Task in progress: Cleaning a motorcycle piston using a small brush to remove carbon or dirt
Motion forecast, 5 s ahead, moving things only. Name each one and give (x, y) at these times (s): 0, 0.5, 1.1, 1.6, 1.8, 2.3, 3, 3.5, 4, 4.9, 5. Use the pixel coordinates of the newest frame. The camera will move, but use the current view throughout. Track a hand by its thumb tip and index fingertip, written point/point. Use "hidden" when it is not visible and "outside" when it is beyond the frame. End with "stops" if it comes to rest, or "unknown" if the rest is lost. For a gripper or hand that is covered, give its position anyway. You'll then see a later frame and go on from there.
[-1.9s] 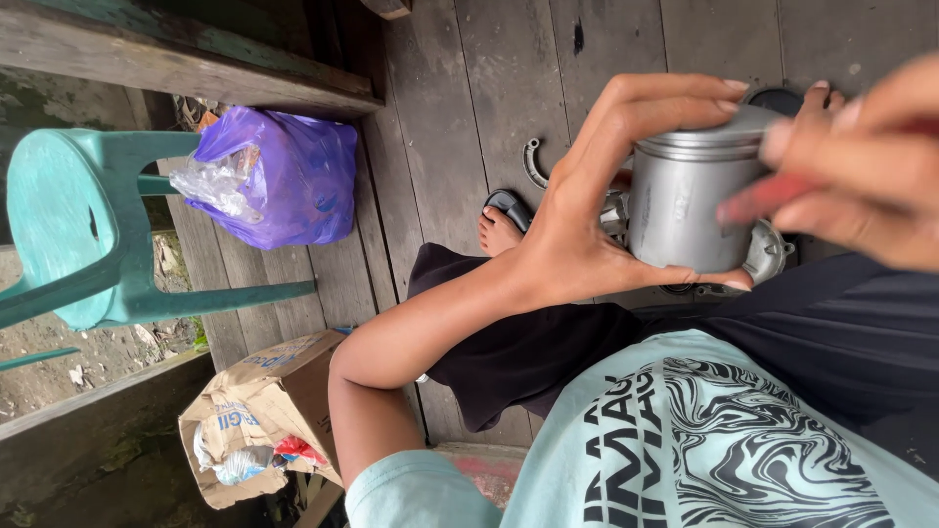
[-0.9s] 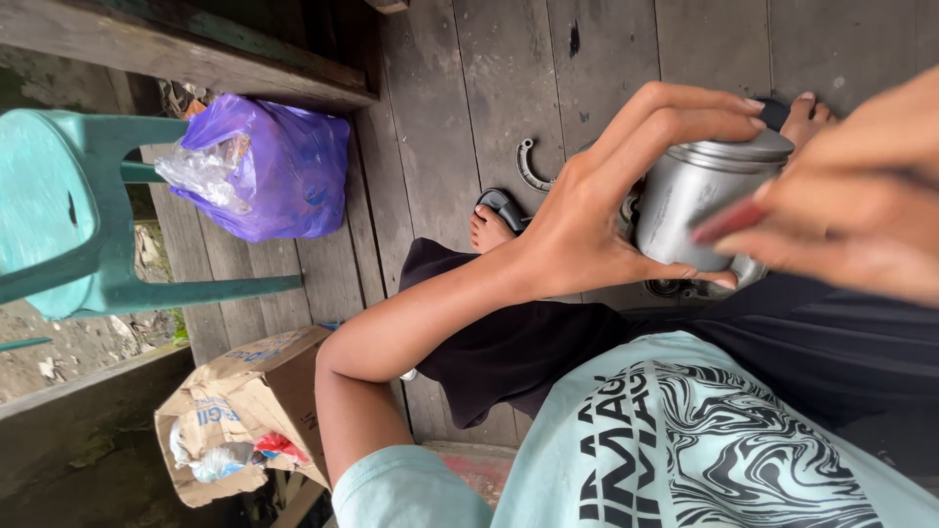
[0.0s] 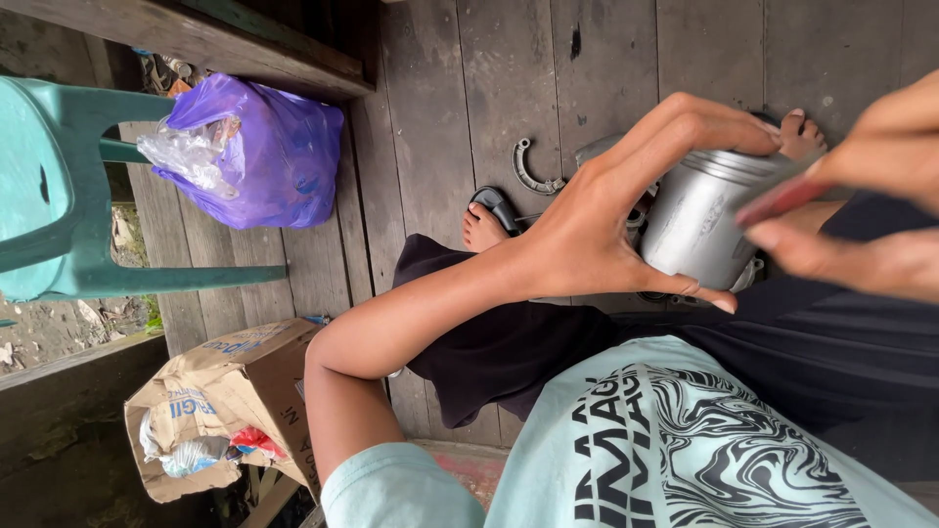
silver motorcycle piston: (709, 217) (715, 229) (699, 226) (710, 226) (725, 223) (761, 193) (733, 173) (687, 197) (720, 197) (702, 147) (699, 151)
small red-handled brush: (810, 185) (779, 223) (882, 166) outside outside outside (843, 130) (842, 105) outside outside (896, 40)
left hand: (732, 313)/(761, 147) (729, 308)/(775, 168) (708, 272)/(763, 171) (729, 296)/(760, 165) (745, 297)/(771, 158) (815, 252)/(788, 118) (754, 234)/(767, 107) (693, 297)/(725, 131) (707, 292)/(759, 109) (693, 242)/(728, 74) (701, 242)/(725, 79)
right hand: (769, 236)/(803, 185) (748, 244)/(777, 210) (697, 254)/(722, 246) (758, 208)/(817, 177) (752, 224)/(799, 192) (776, 170)/(808, 135) (742, 233)/(770, 188) (729, 220)/(760, 163) (777, 148)/(831, 77) (776, 97)/(848, 19) (753, 150)/(810, 89)

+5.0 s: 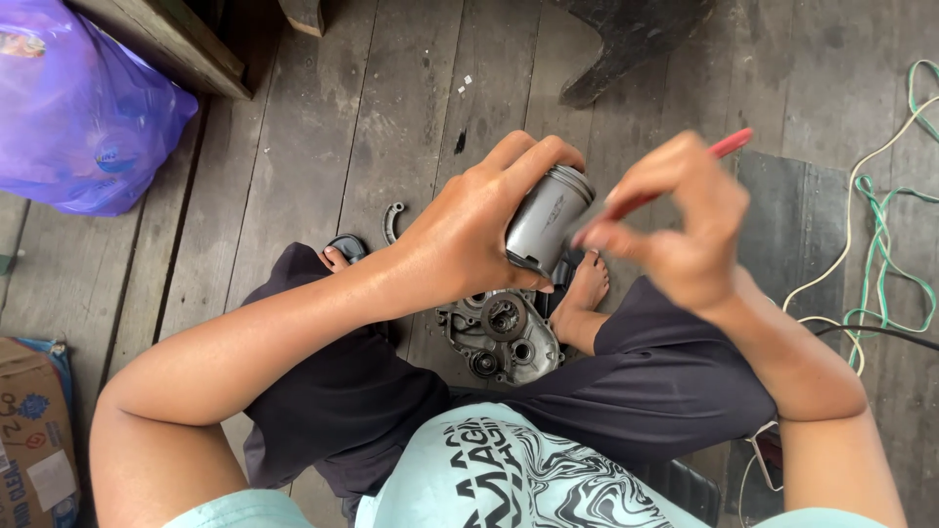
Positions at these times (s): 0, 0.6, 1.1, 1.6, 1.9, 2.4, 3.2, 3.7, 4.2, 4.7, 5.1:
silver motorcycle piston: (549, 219) (550, 225) (552, 229) (558, 218) (569, 227) (574, 215) (572, 220) (575, 250) (580, 229) stops
small red-handled brush: (660, 185) (616, 218) (635, 204) (682, 167) (655, 235) (669, 216) (653, 234) (689, 201) (711, 177) (702, 197) (705, 189)
left hand: (534, 295)/(577, 168) (532, 289)/(579, 174) (543, 290)/(579, 179) (544, 283)/(587, 172) (567, 288)/(604, 177) (570, 284)/(607, 168) (548, 292)/(608, 171) (553, 314)/(608, 194) (548, 284)/(609, 172) (548, 274)/(611, 180) (554, 277)/(609, 181)
right hand: (579, 232)/(617, 199) (548, 280)/(573, 247) (557, 265)/(590, 231) (601, 222)/(640, 185) (574, 305)/(604, 267) (583, 281)/(618, 247) (574, 297)/(599, 263) (618, 233)/(652, 202) (601, 207)/(646, 184) (585, 229)/(627, 201) (578, 217)/(624, 197)

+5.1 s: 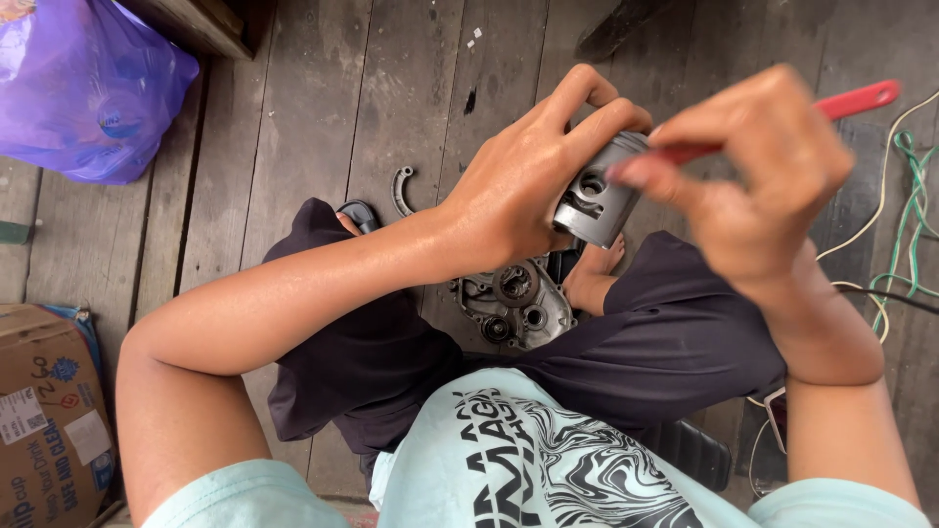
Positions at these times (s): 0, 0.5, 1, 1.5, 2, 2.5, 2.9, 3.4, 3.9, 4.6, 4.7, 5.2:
silver motorcycle piston: (603, 191) (607, 193) (603, 184) (602, 179) (622, 183) (622, 168) (618, 165) (617, 160) (622, 153) (619, 145) (619, 147) (620, 158)
small red-handled brush: (751, 132) (730, 172) (705, 179) (705, 165) (787, 121) (790, 140) (783, 134) (774, 143) (749, 171) (767, 138) (773, 137) (753, 163)
left hand: (575, 238)/(640, 127) (590, 238)/(639, 135) (587, 231)/(628, 138) (580, 227)/(628, 128) (607, 258)/(652, 118) (623, 259)/(663, 75) (615, 254)/(655, 73) (620, 247)/(652, 66) (630, 257)/(654, 63) (619, 239)/(630, 61) (619, 242)/(634, 61) (626, 253)/(653, 71)
right hand: (605, 169)/(656, 145) (590, 209)/(633, 186) (576, 221)/(615, 197) (586, 217)/(619, 191) (650, 174)/(710, 136) (668, 180)/(726, 139) (656, 174)/(714, 135) (654, 192)/(702, 149) (631, 227)/(672, 183) (661, 178)/(701, 143) (677, 172)/(716, 134) (656, 200)/(698, 160)

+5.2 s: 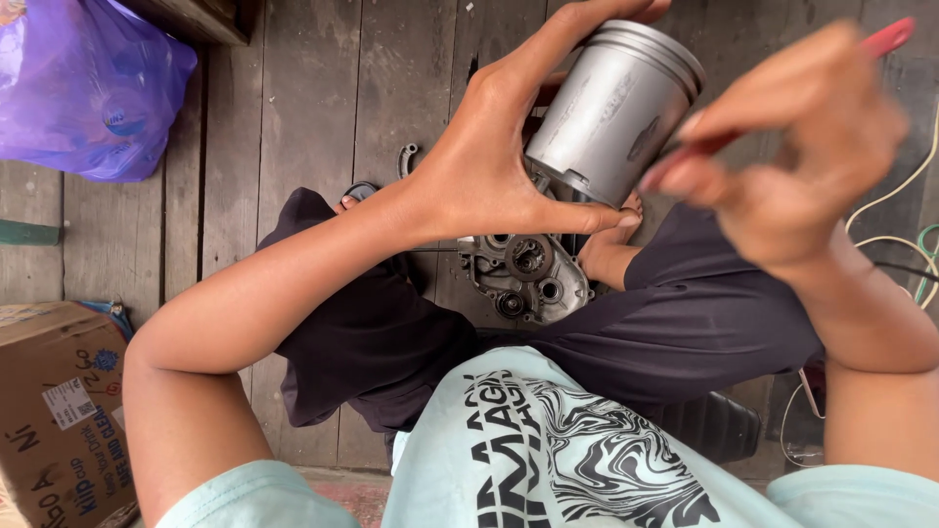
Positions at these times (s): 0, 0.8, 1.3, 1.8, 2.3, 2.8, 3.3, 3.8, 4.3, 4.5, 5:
silver motorcycle piston: (615, 114) (608, 125) (611, 131) (596, 124) (591, 139) (588, 149) (593, 154) (586, 149) (587, 138) stops
small red-handled brush: (775, 106) (764, 109) (739, 119) (744, 60) (712, 100) (687, 119) (705, 85) (690, 82) (699, 118) (724, 73) (695, 92)
left hand: (630, 221)/(645, 7) (614, 218)/(637, 23) (614, 219)/(647, 29) (592, 202)/(616, 51) (577, 220)/(612, 78) (580, 228)/(614, 97) (573, 230)/(613, 93) (561, 219)/(606, 91) (562, 212)/(612, 77) (555, 216)/(608, 80) (560, 212)/(607, 84)
right hand: (661, 160)/(710, 109) (650, 178)/(693, 120) (626, 189)/(663, 138) (619, 109)/(667, 73) (579, 148)/(624, 115) (564, 166)/(602, 133) (572, 133)/(614, 112) (564, 134)/(605, 111) (587, 186)/(618, 152) (608, 134)/(637, 84) (586, 146)/(615, 106)

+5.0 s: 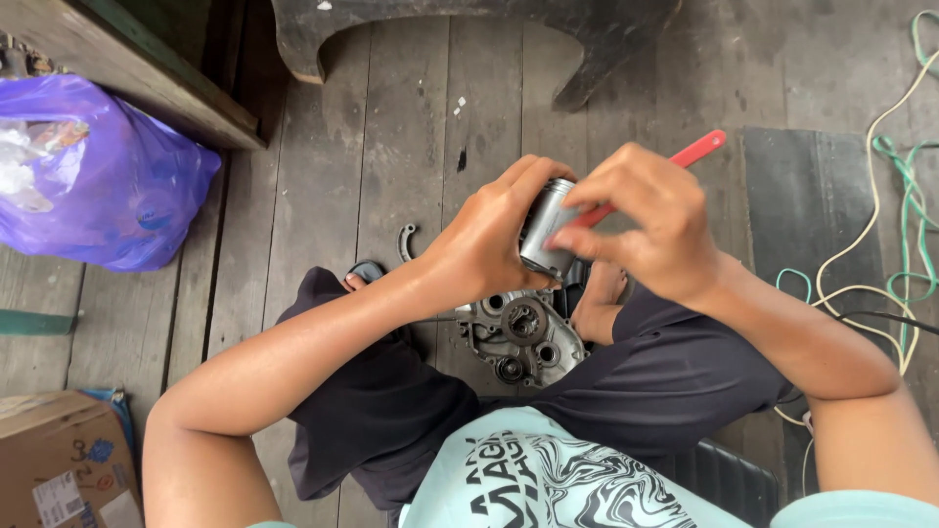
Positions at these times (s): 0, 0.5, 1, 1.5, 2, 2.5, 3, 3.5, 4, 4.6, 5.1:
silver motorcycle piston: (553, 227) (546, 218) (549, 221) (545, 214) (533, 216) (536, 220) (538, 218) (537, 222) (554, 204) (568, 182) (580, 216)
small red-handled brush: (635, 191) (627, 209) (619, 194) (612, 205) (616, 199) (606, 198) (618, 162) (613, 175) (624, 162) (633, 176) (639, 229)
left hand: (541, 287)/(567, 185) (535, 281)/(558, 180) (534, 285)/(560, 177) (535, 278)/(556, 168) (526, 279)/(547, 176) (527, 282)/(547, 184) (526, 282)/(544, 184) (524, 281)/(547, 182) (543, 266)/(563, 161) (559, 242)/(582, 139) (555, 274)/(594, 176)
right hand: (555, 233)/(575, 203) (542, 256)/(565, 223) (562, 219)/(574, 191) (568, 232)/(575, 216) (564, 229)/(555, 211) (558, 219)/(547, 209) (558, 187)/(545, 185) (556, 199)/(544, 196) (561, 184)/(554, 176) (571, 195)/(568, 189) (583, 246)/(574, 240)

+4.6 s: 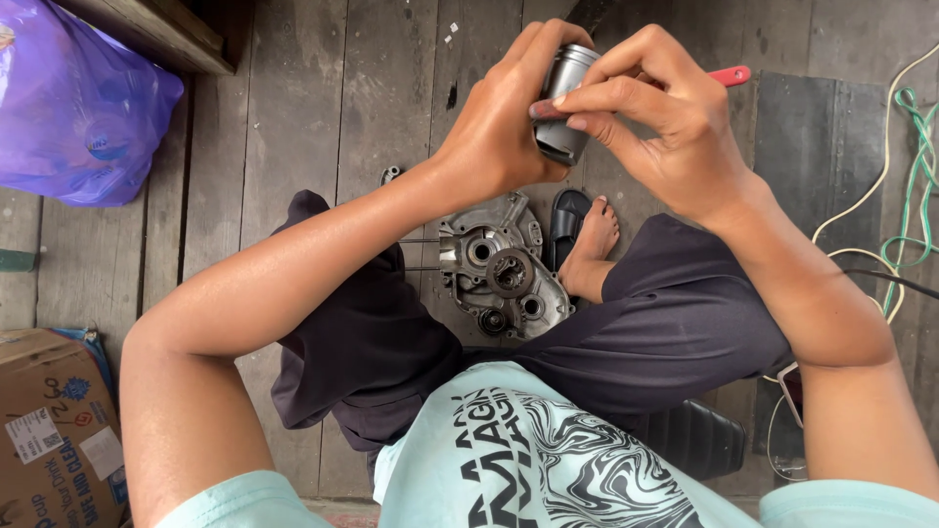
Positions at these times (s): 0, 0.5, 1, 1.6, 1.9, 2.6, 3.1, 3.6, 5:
silver motorcycle piston: (566, 104) (578, 142) (570, 169) (558, 163) (558, 159) (570, 128) (539, 424) outside (547, 506)
small red-handled brush: (640, 92) (642, 155) (698, 129) (679, 138) (652, 157) (665, 94) (657, 445) (623, 513) (613, 470)
left hand: (553, 175)/(584, 48) (547, 209)/(595, 91) (535, 239)/(590, 109) (526, 235)/(580, 97) (536, 225)/(585, 96) (540, 172)/(565, 74) (573, 484)/(541, 363) outside/(565, 475) outside/(573, 462)
right hand: (568, 117)/(566, 108) (579, 176)/(570, 167) (602, 154)/(601, 138) (592, 167)/(583, 159) (565, 199)/(557, 177) (637, 105)/(657, 90) (613, 441)/(590, 438) (621, 503)/(638, 519) (615, 466)/(620, 471)

